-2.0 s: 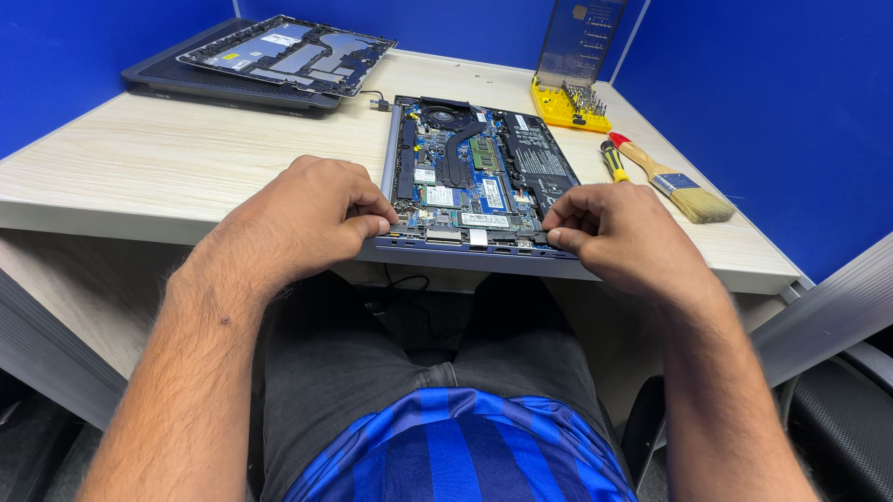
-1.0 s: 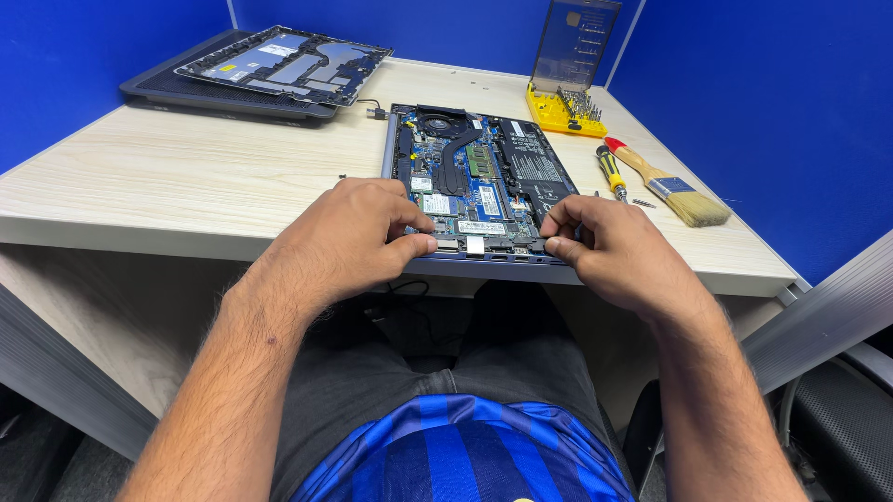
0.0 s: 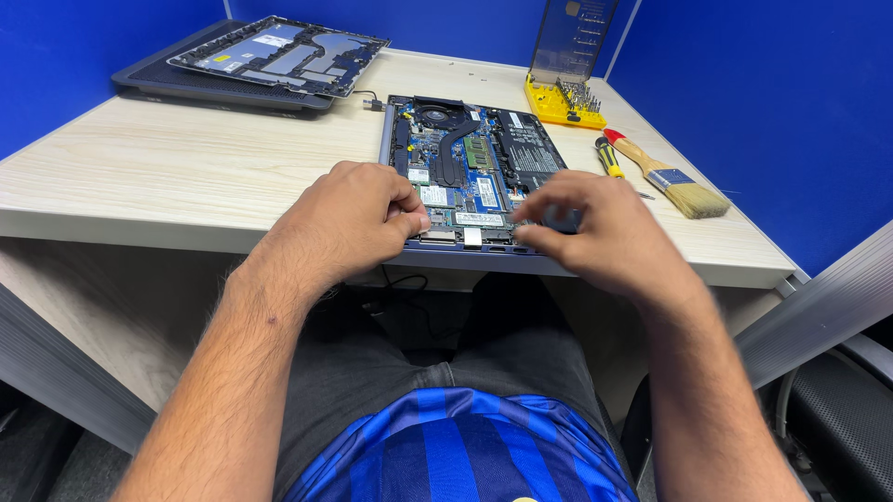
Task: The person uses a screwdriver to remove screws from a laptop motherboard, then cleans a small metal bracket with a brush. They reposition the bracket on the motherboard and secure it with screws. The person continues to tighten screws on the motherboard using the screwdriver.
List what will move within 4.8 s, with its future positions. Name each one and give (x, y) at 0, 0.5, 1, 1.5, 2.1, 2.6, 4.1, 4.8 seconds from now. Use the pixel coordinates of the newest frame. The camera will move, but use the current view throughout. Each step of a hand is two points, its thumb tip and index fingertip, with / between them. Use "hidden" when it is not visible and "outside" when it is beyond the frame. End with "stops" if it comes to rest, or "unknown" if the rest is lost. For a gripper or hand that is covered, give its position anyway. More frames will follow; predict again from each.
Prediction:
long thin metal bracket: (469, 234) (467, 233) (481, 195) (496, 154) (490, 177) (462, 159) (286, 160) (223, 143)
wooden paintbrush with red tip: (661, 174) (661, 174) (661, 174) (661, 174) (658, 152) (722, 119) (451, 182) (387, 177)
left hand: (422, 223)/(413, 224) (422, 220)/(410, 220) (426, 183)/(409, 136) (487, 143)/(489, 163) (481, 159)/(477, 174) (457, 134)/(464, 144) (268, 126)/(279, 131) (206, 110)/(214, 118)
right hand: (520, 237)/(518, 218) (476, 246)/(473, 222) (492, 203)/(494, 192) (542, 148)/(540, 148) (644, 160)/(669, 151) (623, 140)/(655, 84) (340, 244)/(353, 152) (303, 249)/(294, 137)

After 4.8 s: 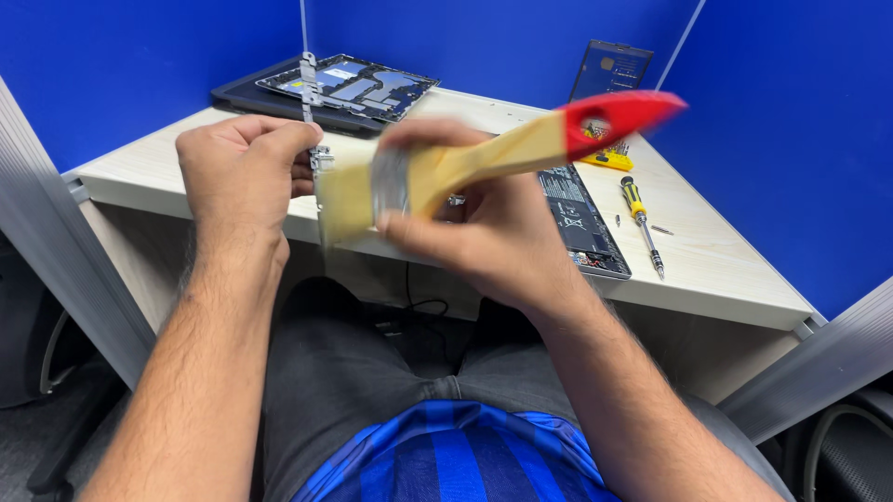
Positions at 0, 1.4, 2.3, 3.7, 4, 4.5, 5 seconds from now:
long thin metal bracket: (318, 153) (336, 181) (359, 195) (397, 144) (372, 154) (364, 177) (323, 197)
wooden paintbrush with red tip: (474, 165) (551, 88) (561, 109) (557, 98) (541, 98) (521, 112) (462, 110)
left hand: (311, 128)/(315, 134) (339, 141)/(360, 133) (365, 171)/(385, 167) (383, 111)/(409, 98) (335, 98)/(407, 98) (345, 123)/(396, 126) (304, 130)/(341, 164)
right hand: (384, 232)/(388, 146) (446, 127)/(454, 86) (454, 121)/(489, 81) (495, 163)/(511, 113) (490, 152)/(516, 107) (457, 137)/(486, 88) (383, 136)/(399, 94)

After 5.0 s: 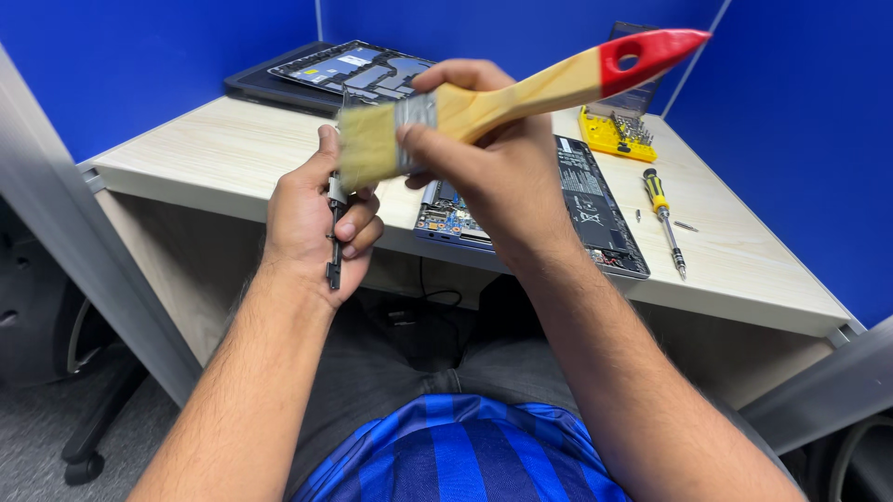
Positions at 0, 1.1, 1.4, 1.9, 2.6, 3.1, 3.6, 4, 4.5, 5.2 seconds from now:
long thin metal bracket: (338, 192) (381, 162) (419, 164) (495, 204) (521, 184) (532, 175) (533, 183) (517, 233) stops
wooden paintbrush with red tip: (495, 107) (691, 107) (757, 212) (723, 212) stops
left hand: (319, 121)/(357, 157) (358, 103)/(390, 102) (427, 117)/(454, 113) (504, 222)/(511, 199) (490, 192)/(492, 163) (468, 147)/(479, 146) (471, 182)/(476, 157) (456, 222)/(466, 203) (455, 241)/(462, 217) (458, 239)/(458, 225)
right hand: (402, 131)/(420, 84) (641, 107)/(658, 119) (729, 236)/(756, 225) (694, 173)/(718, 149) (602, 192)/(590, 190) (618, 184)/(601, 183) (616, 190)/(604, 189) (601, 243)/(593, 244) (589, 239)/(584, 237) (570, 254)/(569, 235)

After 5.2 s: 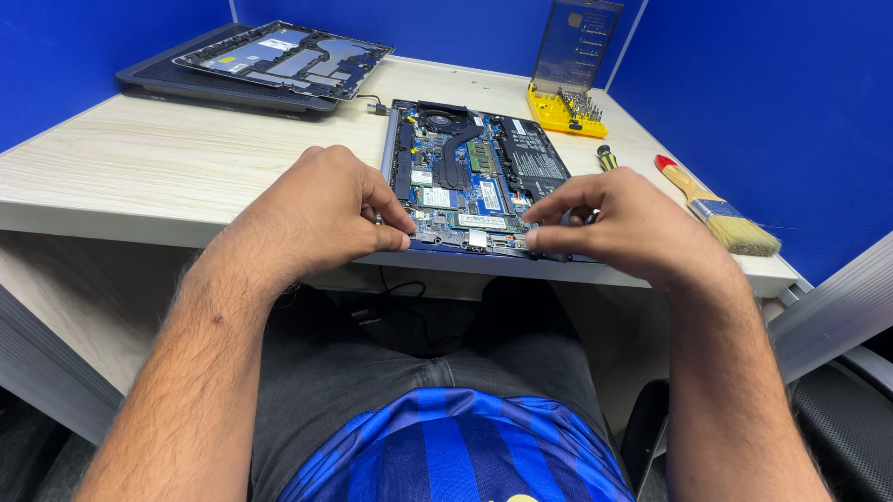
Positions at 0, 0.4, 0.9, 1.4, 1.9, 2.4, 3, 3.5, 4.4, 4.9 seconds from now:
long thin metal bracket: (474, 237) (477, 227) (462, 226) (486, 182) (471, 188) (463, 192) (465, 191) (465, 186) (471, 181) (449, 156)
wooden paintbrush with red tip: (709, 205) (709, 205) (709, 205) (709, 205) (709, 205) (709, 205) (709, 205) (709, 205) (701, 204) (714, 109)
left hand: (408, 243)/(407, 227) (415, 197)/(422, 180) (471, 155)/(474, 121) (422, 196)/(422, 170) (396, 177)/(398, 174) (389, 185)/(392, 175) (395, 185)/(397, 179) (393, 181)/(395, 177) (401, 174)/(401, 165) (391, 160)/(391, 155)
right hand: (533, 247)/(530, 225) (522, 241)/(517, 231) (482, 182)/(481, 183) (530, 177)/(538, 172) (516, 208)/(519, 188) (473, 269)/(472, 239) (463, 258)/(476, 249) (458, 263)/(473, 232) (668, 200)/(703, 185) (698, 130)/(723, 79)

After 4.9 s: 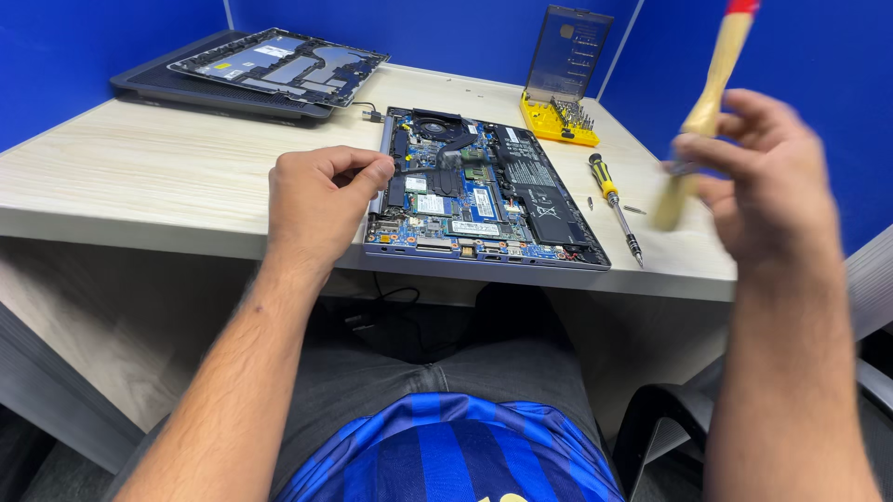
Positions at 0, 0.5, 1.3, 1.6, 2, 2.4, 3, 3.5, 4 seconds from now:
long thin metal bracket: (446, 162) (461, 178) (460, 177) (458, 174) (443, 175) (450, 165) (465, 198) (463, 207) (461, 224)
wooden paintbrush with red tip: (702, 119) (645, 155) (604, 179) (581, 189) (503, 195) (519, 187) (686, 202) (682, 220) (682, 220)
left hand: (390, 166)/(389, 161) (397, 177)/(396, 170) (396, 175)/(395, 170) (393, 173)/(393, 168) (390, 167)/(389, 164) (391, 167)/(389, 163) (405, 191)/(406, 184) (416, 205)/(419, 193) (420, 225)/(425, 205)
right hand: (687, 138)/(712, 90) (561, 197)/(592, 162) (520, 206)/(554, 178) (494, 210)/(530, 179) (439, 221)/(474, 185) (497, 208)/(499, 165) (671, 226)/(692, 180) (634, 169)/(644, 151) (532, 252)/(526, 231)

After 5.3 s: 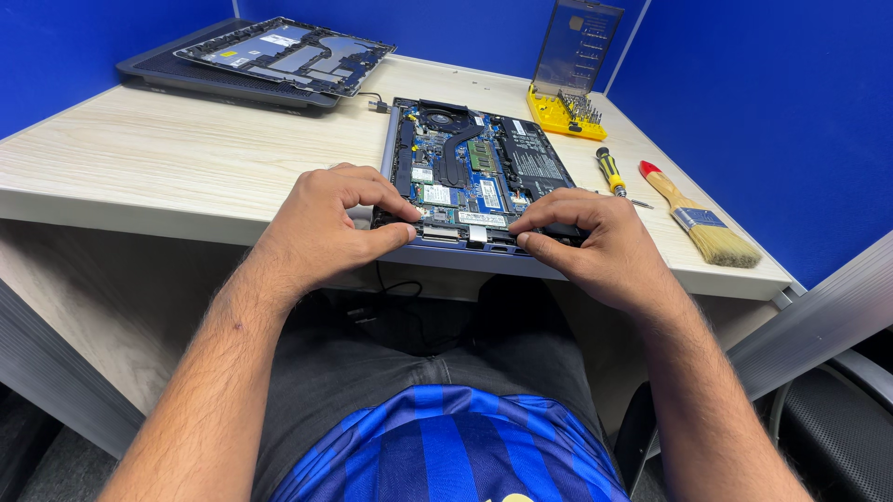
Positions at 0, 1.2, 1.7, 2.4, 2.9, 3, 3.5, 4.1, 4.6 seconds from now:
long thin metal bracket: (473, 233) (469, 234) (473, 234) (476, 242) (473, 238) (476, 239) (476, 225) (479, 216) (475, 214)
left hand: (411, 234)/(413, 219) (405, 244)/(406, 221) (431, 251)/(436, 217) (473, 248)/(465, 237) (469, 245)/(458, 238) (471, 245)/(463, 237) (468, 242)/(467, 225) (478, 225)/(471, 213) (470, 228)/(452, 191)
right hand: (522, 242)/(514, 228) (480, 248)/(480, 229) (513, 260)/(520, 224) (522, 266)/(528, 237) (517, 254)/(521, 228) (512, 252)/(516, 229) (506, 246)/(509, 228) (507, 238)/(509, 218) (507, 236)/(509, 216)

